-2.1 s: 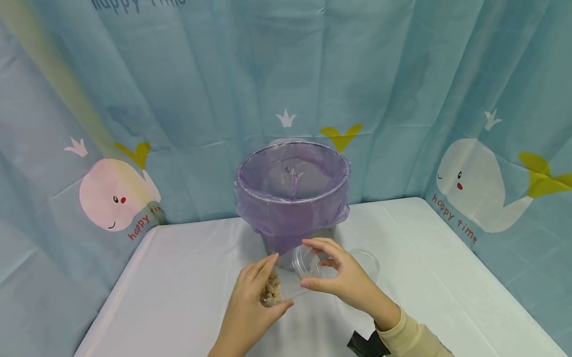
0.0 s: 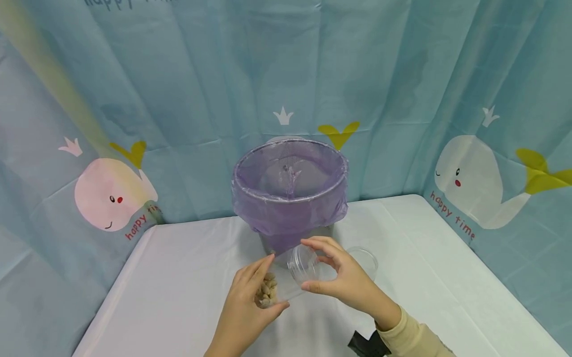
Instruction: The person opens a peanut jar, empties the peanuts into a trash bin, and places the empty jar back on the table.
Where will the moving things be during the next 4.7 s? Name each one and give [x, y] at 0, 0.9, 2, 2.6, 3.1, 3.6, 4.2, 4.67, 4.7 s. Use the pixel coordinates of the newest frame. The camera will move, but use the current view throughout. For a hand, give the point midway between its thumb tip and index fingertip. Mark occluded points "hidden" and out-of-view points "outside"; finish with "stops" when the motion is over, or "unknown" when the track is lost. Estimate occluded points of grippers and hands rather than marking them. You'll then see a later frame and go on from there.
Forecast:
clear plastic peanut jar: [282, 278] [271, 277] [252, 274] [247, 274] [244, 273] [242, 273] stops
clear round jar lid: [304, 263] [308, 262] [307, 267] [302, 277] [300, 285] [298, 290] [297, 292] [295, 299] [295, 299]
left hand: [275, 283] [263, 281] [243, 279] [237, 277] [234, 276] [232, 276] stops
right hand: [296, 264] [296, 261] [294, 271] [287, 280] [285, 287] [283, 292] [284, 295] [283, 303] [283, 303]

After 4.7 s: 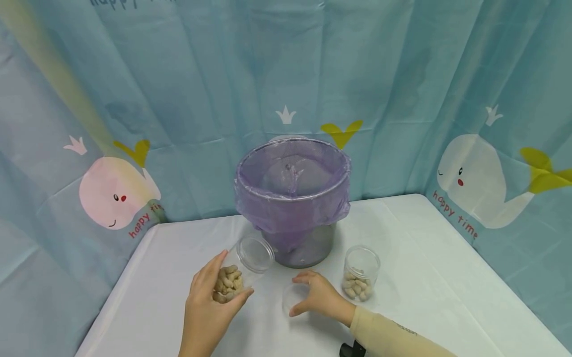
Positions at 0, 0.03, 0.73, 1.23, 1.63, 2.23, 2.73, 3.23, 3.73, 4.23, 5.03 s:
clear plastic peanut jar: [242, 271] [242, 271] [243, 270] [240, 267] [242, 267] [242, 267] [238, 266] [232, 258] [231, 243] [224, 223] [214, 197]
clear round jar lid: [298, 297] [297, 298] [297, 302] [297, 305] stops
left hand: [233, 273] [233, 273] [234, 273] [230, 270] [232, 269] [232, 270] [228, 270] [223, 259] [223, 246] [215, 224] [205, 198]
right hand: [285, 301] [285, 301] [285, 306] [287, 309] [287, 310] [286, 310] [286, 298] [283, 288] [286, 271] [294, 261] [324, 226]

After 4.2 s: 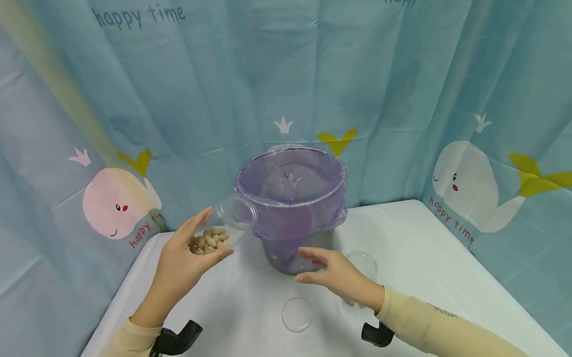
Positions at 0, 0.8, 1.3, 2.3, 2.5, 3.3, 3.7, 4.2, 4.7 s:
clear plastic peanut jar: [223, 228] [214, 203] [220, 193] [234, 171] [237, 166] [244, 162] [248, 162] stops
left hand: [215, 230] [206, 204] [211, 193] [225, 172] [227, 168] [233, 162] [237, 162] stops
right hand: [292, 265] [321, 231] [344, 196] [337, 155] [335, 153] [328, 155] [327, 158] [330, 160] unknown

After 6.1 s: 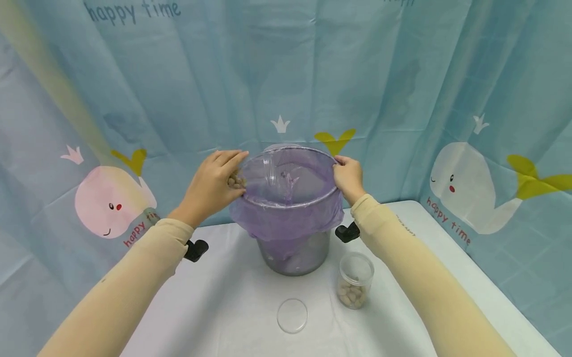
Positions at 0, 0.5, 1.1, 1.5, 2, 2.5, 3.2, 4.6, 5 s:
clear plastic peanut jar: [251, 174] [252, 174] [241, 168] [239, 177] [237, 178] [238, 178] [241, 176] [238, 176] [236, 178]
left hand: [239, 172] [238, 173] [226, 169] [226, 174] [226, 177] [227, 176] [229, 172] [225, 172] [224, 174]

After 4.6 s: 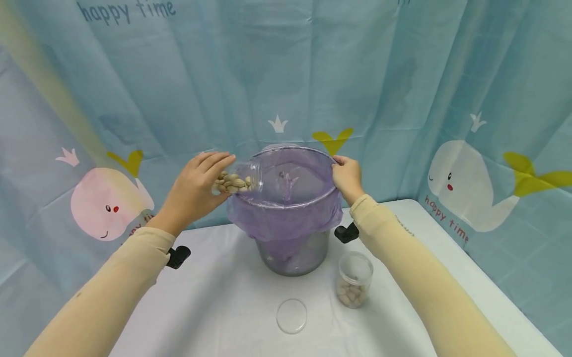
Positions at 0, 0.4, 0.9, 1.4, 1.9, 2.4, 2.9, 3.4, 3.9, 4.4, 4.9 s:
clear plastic peanut jar: [236, 177] [233, 179] [235, 169] [231, 165] [231, 173] [231, 169] [231, 169] [234, 177] stops

